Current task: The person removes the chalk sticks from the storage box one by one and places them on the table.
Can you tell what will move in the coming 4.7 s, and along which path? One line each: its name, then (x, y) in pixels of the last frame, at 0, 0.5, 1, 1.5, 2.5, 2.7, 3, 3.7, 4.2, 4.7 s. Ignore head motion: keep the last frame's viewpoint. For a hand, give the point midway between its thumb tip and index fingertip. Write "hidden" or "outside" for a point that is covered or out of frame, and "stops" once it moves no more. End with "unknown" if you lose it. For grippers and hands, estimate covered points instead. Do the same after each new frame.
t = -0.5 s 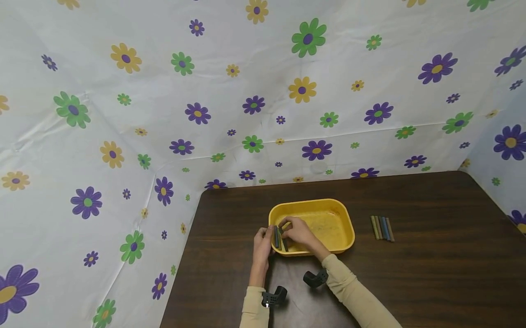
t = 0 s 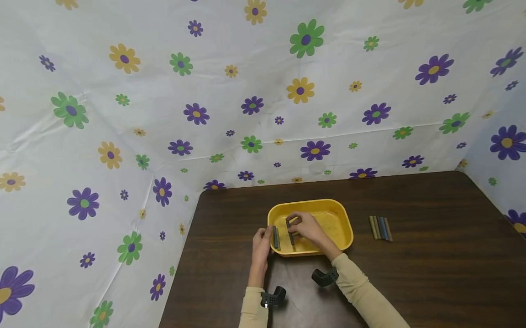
dark gray chalk stick: (290, 233) (305, 226) (327, 220) (343, 218) (371, 224) (378, 225) (385, 227) (392, 230) stops
right hand: (287, 227) (304, 219) (327, 212) (343, 210) (374, 216) (380, 217) (388, 219) (399, 224) (398, 223) (402, 220)

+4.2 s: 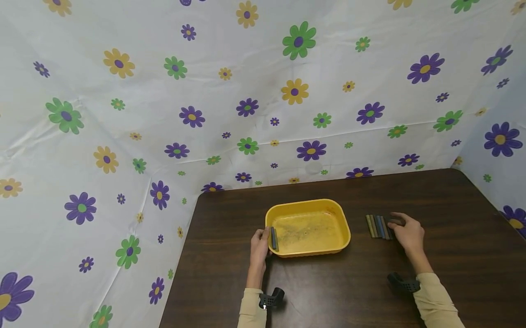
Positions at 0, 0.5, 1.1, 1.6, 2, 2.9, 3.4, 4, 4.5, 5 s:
right hand: (394, 220) (398, 217) (391, 210) (380, 205) (371, 203) (345, 204) (333, 206) (317, 210) (304, 216) (291, 221)

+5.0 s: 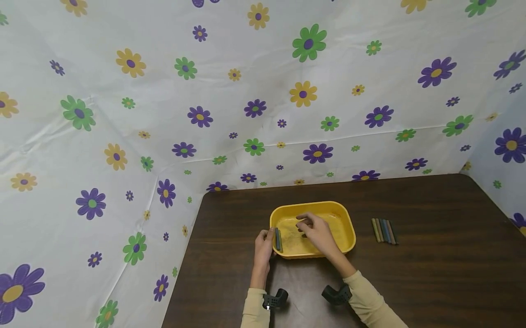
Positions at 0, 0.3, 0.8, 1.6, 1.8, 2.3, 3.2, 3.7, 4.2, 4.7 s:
blue chalk stick: (278, 240) (278, 240) (278, 240) (278, 240) (277, 238) (278, 238) (282, 234) (300, 223) (320, 215) (335, 212)
right hand: (296, 223) (290, 227) (284, 233) (278, 237) (276, 237) (279, 234) (282, 232) (298, 220) (319, 211) (336, 207)

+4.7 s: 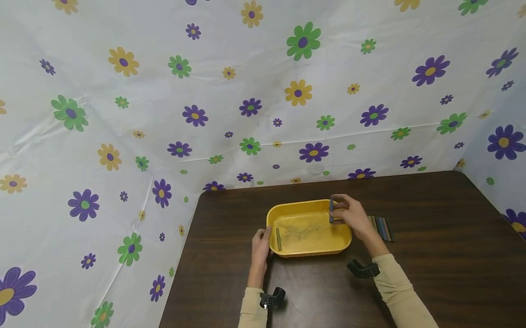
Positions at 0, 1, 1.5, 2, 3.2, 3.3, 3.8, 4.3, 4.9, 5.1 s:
blue chalk stick: (331, 210) (368, 212) (387, 220) (394, 228) stops
right hand: (332, 205) (371, 207) (392, 217) (401, 224) (396, 214) (391, 211) (365, 202) (327, 209) (290, 222) (284, 226)

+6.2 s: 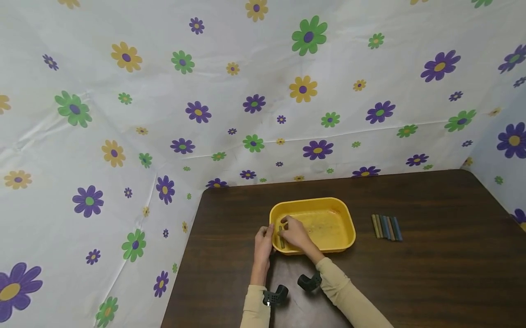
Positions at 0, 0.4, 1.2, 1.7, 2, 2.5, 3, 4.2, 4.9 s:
olive yellow chalk stick: (281, 238) (280, 237) (279, 237) (285, 231) (293, 225) (317, 217) (336, 212) (394, 218) (402, 228)
right hand: (280, 230) (277, 232) (276, 234) (280, 228) (289, 220) (313, 210) (335, 205) (396, 210) (406, 221)

